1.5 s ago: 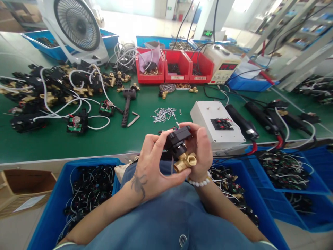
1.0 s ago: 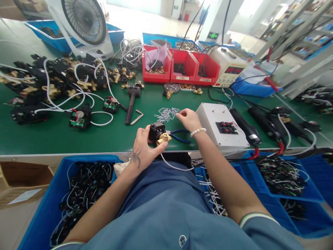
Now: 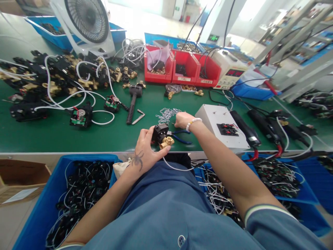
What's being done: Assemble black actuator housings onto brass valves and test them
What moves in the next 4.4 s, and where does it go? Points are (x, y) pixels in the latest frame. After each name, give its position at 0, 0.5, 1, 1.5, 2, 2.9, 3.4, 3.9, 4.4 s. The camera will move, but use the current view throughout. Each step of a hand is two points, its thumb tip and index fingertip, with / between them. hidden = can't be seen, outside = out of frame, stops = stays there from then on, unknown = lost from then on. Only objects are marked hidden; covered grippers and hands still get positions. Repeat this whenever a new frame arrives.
black actuator with brass valve: (162, 137) (162, 138) (167, 144) (168, 146) (163, 140) stops
blue-handled pliers: (178, 136) (178, 136) (178, 136) (178, 136) (178, 136) (185, 132) (223, 102) (209, 122) (183, 135)
small metal retaining clip: hidden (176, 124) (173, 139) (168, 144) (164, 141) stops
left hand: (168, 146)/(157, 126) (168, 148)/(158, 127) (174, 158)/(164, 126) (176, 161)/(165, 126) (168, 152)/(161, 129) (167, 150)/(161, 127) (167, 150)/(162, 127) stops
right hand: (171, 126)/(175, 123) (179, 121)/(175, 120) (179, 134)/(171, 134) (177, 138)/(167, 146) (177, 135)/(177, 118) (191, 138)/(185, 132) (203, 118)/(202, 112) (198, 124)/(192, 118) (191, 136)/(187, 132)

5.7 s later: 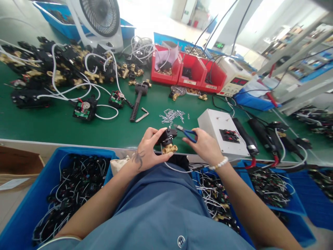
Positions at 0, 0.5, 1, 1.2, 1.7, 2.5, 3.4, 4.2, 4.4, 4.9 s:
black actuator with brass valve: (168, 140) (166, 141) (155, 132) (155, 132) (157, 131) (163, 134) (165, 133) (165, 133) (164, 136) (165, 134)
blue-handled pliers: (187, 133) (183, 135) (176, 138) stops
black mallet: (139, 97) (139, 97) (139, 97) (139, 94) (202, 43) (188, 129) (227, 106) (247, 87) (185, 129) (232, 100)
small metal retaining clip: (168, 141) (160, 137) (154, 133) (155, 134) (156, 132) hidden (165, 133) stops
left hand: (171, 152)/(168, 129) (170, 153)/(167, 128) (156, 143)/(151, 121) (157, 144)/(152, 122) (160, 142)/(154, 120) (167, 144)/(162, 121) (168, 145)/(164, 123) stops
right hand: (184, 137)/(191, 134) (171, 136)/(170, 141) (137, 99)/(143, 106) (126, 105)/(134, 107) (194, 90)/(188, 97) (205, 147)/(216, 161) (229, 132)/(225, 153) (237, 123)/(228, 146) (203, 147)/(217, 162) (225, 130)/(223, 153)

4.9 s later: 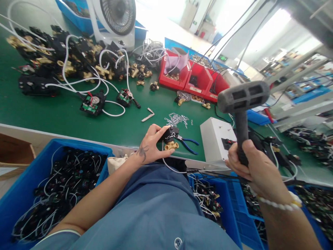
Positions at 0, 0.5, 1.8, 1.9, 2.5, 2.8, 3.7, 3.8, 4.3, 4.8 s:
black actuator with brass valve: (171, 138) (169, 139) (170, 137) (169, 139) (170, 137) (171, 137) (170, 137) (170, 138) (174, 148) (176, 152)
black mallet: (241, 114) (189, 139) (239, 119) (189, 141) (242, 117) (222, 125) (154, 96) (153, 99) stops
small metal retaining clip: (171, 138) hidden (170, 138) (170, 138) (170, 138) (171, 138) (169, 138) (169, 139) (175, 146) hidden
left hand: (172, 150)/(171, 127) (172, 149)/(171, 128) (172, 149)/(172, 127) (172, 149)/(171, 127) (172, 149)/(171, 127) (171, 149)/(170, 127) (172, 148)/(169, 126) (172, 149)/(169, 127) (177, 158)/(177, 131) (177, 163)/(179, 135)
right hand: (232, 141)/(227, 163) (209, 153)/(217, 170) (228, 147)/(223, 166) (209, 155)/(216, 172) (224, 148)/(223, 167) (219, 149)/(221, 167) (155, 105)/(155, 102) (162, 113)/(161, 110) (181, 146)/(180, 141) (181, 149)/(180, 149)

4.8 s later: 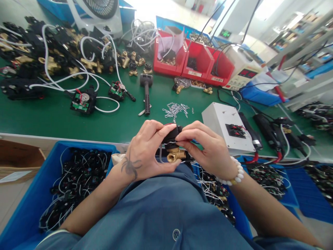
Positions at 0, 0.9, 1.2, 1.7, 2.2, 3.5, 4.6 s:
black actuator with brass valve: (174, 144) (175, 143) (172, 136) (171, 129) stops
blue-handled pliers: (186, 133) (186, 133) (186, 133) (186, 134) hidden (193, 128) (195, 123)
left hand: (177, 156)/(177, 126) (176, 153)/(181, 130) (175, 148)/(172, 124) (173, 141)/(165, 130) stops
right hand: (180, 140)/(178, 141) (182, 143)/(174, 143) (180, 135)/(179, 122) (183, 140)/(185, 130) unknown

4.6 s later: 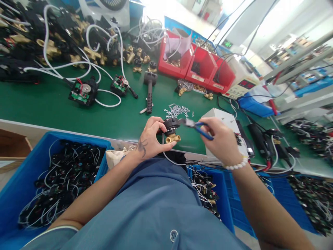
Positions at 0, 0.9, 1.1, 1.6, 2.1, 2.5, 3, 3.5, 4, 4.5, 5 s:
blue-handled pliers: (196, 126) (230, 121) (200, 125) (238, 122) (186, 134) (186, 134) (219, 118) (204, 126) (184, 134) (211, 120) (199, 126)
right hand: (201, 130)/(197, 126) (211, 124)/(207, 117) (203, 130)/(198, 125) (210, 126)/(207, 120) (198, 133)/(193, 131) (195, 134)/(190, 129) (206, 126)/(202, 120) (204, 128)/(200, 122) (195, 135)/(189, 132) (204, 127)/(198, 122) (202, 130)/(195, 124)

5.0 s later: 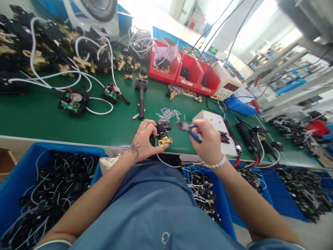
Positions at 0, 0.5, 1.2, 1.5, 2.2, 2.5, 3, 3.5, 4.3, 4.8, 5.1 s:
black actuator with brass valve: (164, 133) (164, 134) (183, 146) (191, 147) (189, 153) (190, 155) (193, 158) (188, 152) (185, 157) (183, 153) (180, 151)
blue-handled pliers: (189, 129) (174, 136) hidden hidden hidden hidden hidden hidden hidden hidden hidden
small metal retaining clip: (163, 135) (163, 136) (183, 149) (187, 150) (188, 157) (188, 162) (192, 171) (186, 155) (176, 160) (182, 156) (179, 153)
left hand: (164, 144)/(155, 137) (164, 143)/(155, 137) (189, 163)/(184, 149) (191, 153)/(183, 127) (188, 141)/(187, 142) (189, 141)/(186, 139) (193, 155)/(186, 141) (195, 158)/(175, 127) (197, 161)/(176, 136) (179, 140)/(172, 130) (176, 137)/(170, 129)
right hand: (192, 132)/(186, 127) (180, 138)/(176, 133) (190, 141)/(182, 127) (197, 148)/(192, 127) (208, 116)/(207, 113) (208, 116)/(208, 115) (210, 113)/(209, 116) (211, 113)/(209, 116) (211, 114)/(211, 116) (212, 111)/(212, 118) (213, 111)/(213, 118)

